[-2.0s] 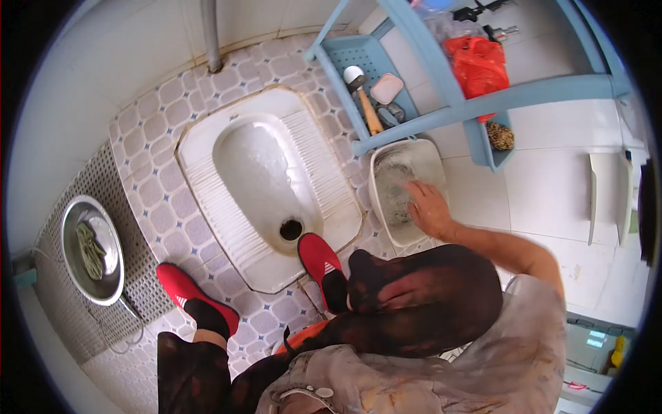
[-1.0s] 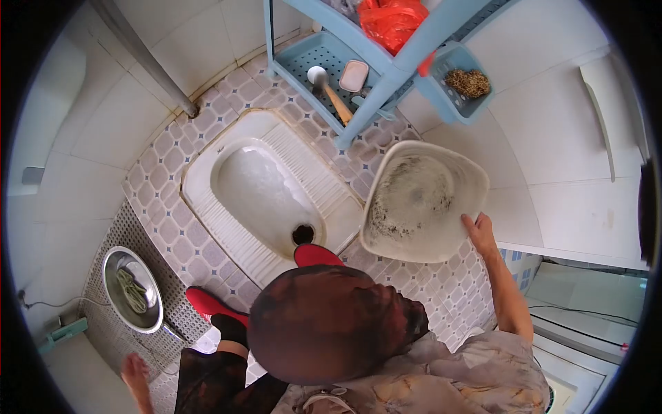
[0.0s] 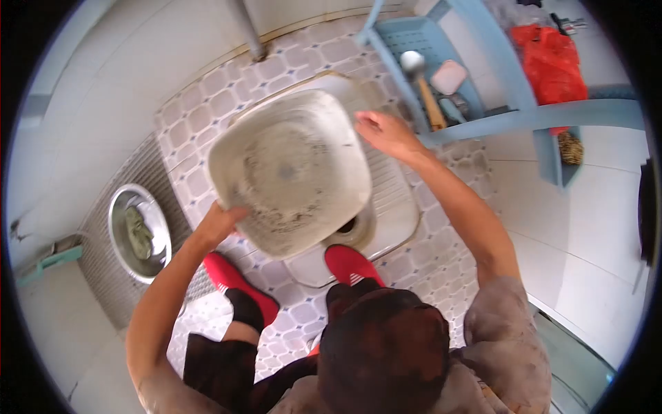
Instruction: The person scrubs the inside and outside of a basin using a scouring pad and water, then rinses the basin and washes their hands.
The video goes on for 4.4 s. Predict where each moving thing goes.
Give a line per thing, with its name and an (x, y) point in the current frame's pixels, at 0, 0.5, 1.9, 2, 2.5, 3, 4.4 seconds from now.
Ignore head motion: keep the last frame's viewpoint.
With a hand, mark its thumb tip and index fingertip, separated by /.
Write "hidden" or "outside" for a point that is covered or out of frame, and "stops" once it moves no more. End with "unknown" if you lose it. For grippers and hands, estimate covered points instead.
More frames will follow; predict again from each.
cream plastic basin: (290, 172) (269, 145) (223, 128) (226, 128) (274, 126) (279, 127) (281, 127)
small grey-green scouring pad: (460, 105) hidden (325, 157) (309, 164) (313, 158) (304, 135) hidden
left hand: (243, 211)/(247, 201) (231, 195)/(236, 184) (203, 187)/(202, 176) (204, 190)/(202, 180) (249, 181)/(246, 172) (257, 188)/(258, 188) (247, 180)/(216, 145)
right hand: (355, 127)/(357, 126) (434, 85)/(439, 85) (327, 153)/(329, 139) (315, 177)/(310, 162) (313, 159)/(311, 144) (294, 155)/(287, 142) (253, 193)/(241, 173)

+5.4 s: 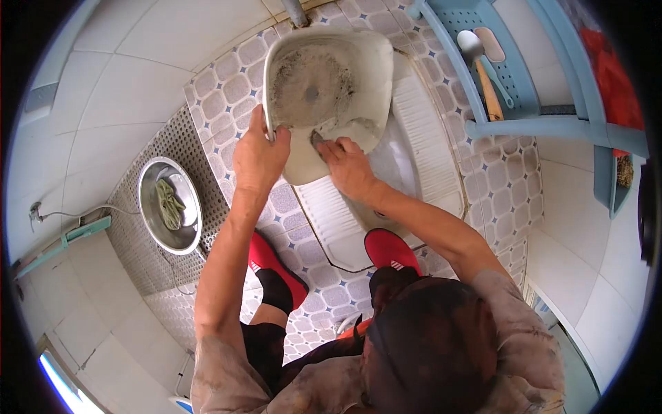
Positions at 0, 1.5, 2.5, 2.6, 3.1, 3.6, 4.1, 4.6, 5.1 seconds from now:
cream plastic basin: (327, 100) (306, 100) (331, 132) (331, 131) (325, 121) (325, 103) (325, 99) (315, 94) (316, 98)
small grey-green scouring pad: (319, 141) (379, 158) (303, 106) (302, 108) (292, 160) (305, 146) (326, 157) (361, 139) (284, 145)
left hand: (281, 132)/(262, 106) (258, 157)/(249, 137) (292, 175)/(294, 163) (292, 173)/(294, 160) (284, 167)/(287, 155) (281, 161)/(279, 144) (272, 153)/(251, 117) (270, 152)/(244, 115) (267, 160)/(249, 129)
right hand: (333, 168)/(322, 142) (384, 155)/(379, 150) (310, 132)/(295, 114) (315, 124)/(306, 106) (315, 160)/(301, 153) (315, 148)/(308, 146) (342, 167)/(335, 160) (360, 152)/(353, 138) (302, 157)/(289, 148)

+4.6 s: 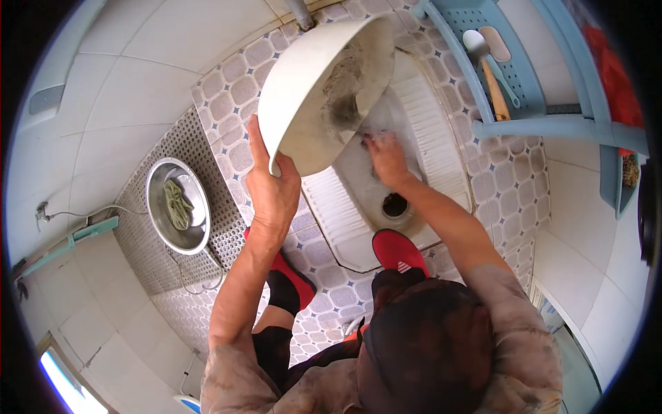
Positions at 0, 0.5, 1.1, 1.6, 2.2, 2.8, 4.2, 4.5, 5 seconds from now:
cream plastic basin: (323, 95) (324, 99) (331, 99) (334, 101) (317, 109) (308, 108) (346, 105) (346, 108) (312, 107)
small grey-green scouring pad: (368, 140) (292, 146) (299, 139) (332, 152) (309, 201) (354, 149) hidden (364, 135) (378, 130)
left hand: (278, 153)/(252, 117) (276, 161)/(257, 130) (287, 164)/(267, 135) (280, 154)/(265, 125) (296, 155)/(249, 126) (259, 151)/(232, 104) (302, 156)/(276, 122) (301, 150)/(274, 114) (267, 147)/(245, 100)
right hand: (368, 153)/(361, 139) (310, 157)/(297, 148) (311, 147)/(300, 135) (347, 182)/(334, 158) (312, 201)/(295, 178) (370, 171)/(358, 152) (323, 188)/(308, 176) (378, 152)/(368, 140) (376, 148)/(374, 135)

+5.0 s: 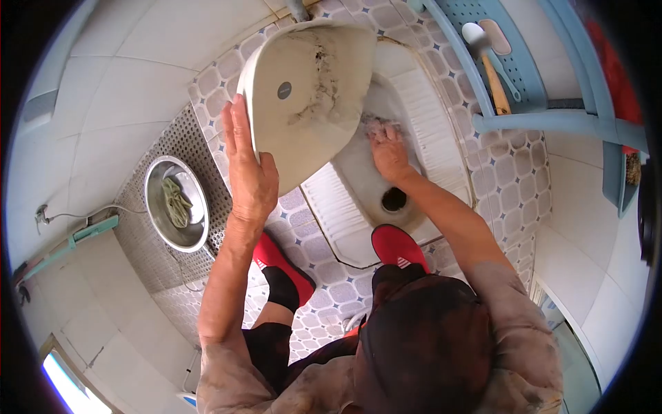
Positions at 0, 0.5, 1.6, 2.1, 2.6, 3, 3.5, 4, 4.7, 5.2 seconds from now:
cream plastic basin: (306, 101) (320, 119) (340, 107) (320, 107) (308, 106) (307, 98) (305, 101) (330, 106) (343, 108) (342, 108)
small grey-green scouring pad: (376, 124) (288, 157) (318, 168) (294, 161) (304, 162) (368, 119) (366, 141) (348, 105) (316, 169) (331, 158)
left hand: (261, 144)/(237, 96) (274, 159)/(250, 104) (283, 149)/(287, 89) (303, 167)/(252, 142) (254, 140)/(238, 105) (256, 134)/(252, 96) (256, 140)/(255, 104) (276, 139)/(283, 97) (280, 139)/(290, 97) (276, 132)/(291, 91)
right hand: (374, 143)/(372, 130) (301, 169)/(288, 163) (336, 193)/(319, 172) (311, 187)/(296, 168) (328, 195)/(302, 174) (369, 152)/(364, 132) (368, 138)/(361, 132) (360, 116)/(353, 107) (333, 185)/(322, 176) (347, 171)/(338, 165)

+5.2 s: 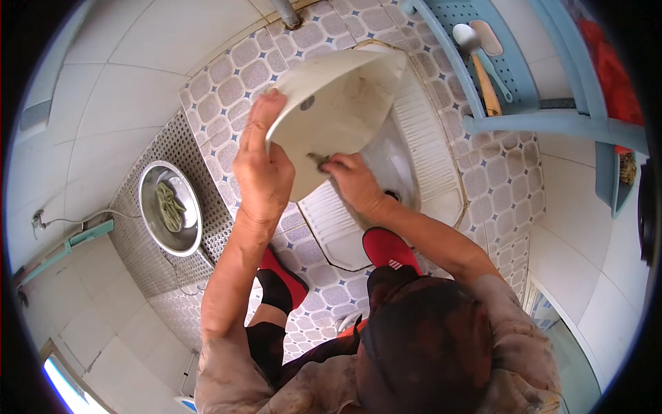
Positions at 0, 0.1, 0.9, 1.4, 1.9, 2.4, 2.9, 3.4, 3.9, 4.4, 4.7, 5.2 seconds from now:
cream plastic basin: (329, 114) (304, 109) (267, 108) (271, 108) (268, 108) (303, 108) (314, 103) (303, 107) (306, 103) (301, 100) (295, 97) (302, 101)
small grey-green scouring pad: (321, 162) (351, 148) (361, 140) (373, 167) (354, 139) (295, 151) (312, 147) (277, 154) (346, 109) (365, 113) (349, 141) (338, 39)
left hand: (264, 139)/(278, 98) (242, 128)/(243, 91) (208, 132)/(199, 102) (208, 129)/(200, 97) (212, 129)/(203, 100) (241, 127)/(237, 96) (275, 139)/(251, 106) (259, 154)/(239, 120) (252, 142)/(244, 112) (253, 146)/(253, 114) (248, 135)/(238, 108) (250, 138)/(252, 104)
right hand: (337, 175)/(328, 169) (361, 157)/(354, 148) (367, 151)/(360, 139) (389, 174)/(379, 165) (360, 151)/(355, 141) (327, 190)/(299, 162) (322, 174)/(308, 158) (298, 186)/(275, 163) (349, 146)/(342, 121) (362, 144)/(358, 124) (356, 158)/(349, 145) (360, 60)/(339, 49)

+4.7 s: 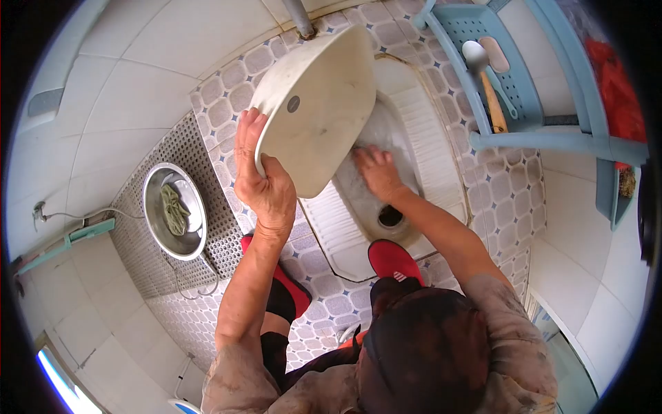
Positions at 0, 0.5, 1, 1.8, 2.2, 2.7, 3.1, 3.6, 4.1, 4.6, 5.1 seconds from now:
cream plastic basin: (313, 108) (320, 112) (338, 111) (308, 107) (324, 108) (321, 108) (321, 106) (312, 105) (311, 105) (321, 100) (287, 98)
small grey-green scouring pad: (358, 153) (355, 53) (353, 134) (353, 135) (329, 130) (294, 123) (289, 150) (372, 140) (364, 156) (337, 155) (385, 142)
left hand: (265, 143)/(257, 115) (267, 146)/(272, 112) (282, 141)/(279, 114) (254, 147)/(250, 116) (278, 157)/(279, 123) (272, 157)/(265, 123) (270, 153)/(266, 119) (262, 146)/(250, 120) (259, 147)/(251, 123) (269, 144)/(257, 120) (238, 147)/(220, 114)
right hand: (364, 170)/(357, 157) (375, 75)/(356, 63) (365, 143)/(359, 129) (363, 140)/(359, 132) (291, 116)/(289, 90) (295, 147)/(287, 122) (288, 156)/(287, 148) (372, 146)/(375, 138) (360, 157)/(358, 149) (341, 176)/(330, 159) (380, 158)/(379, 142)

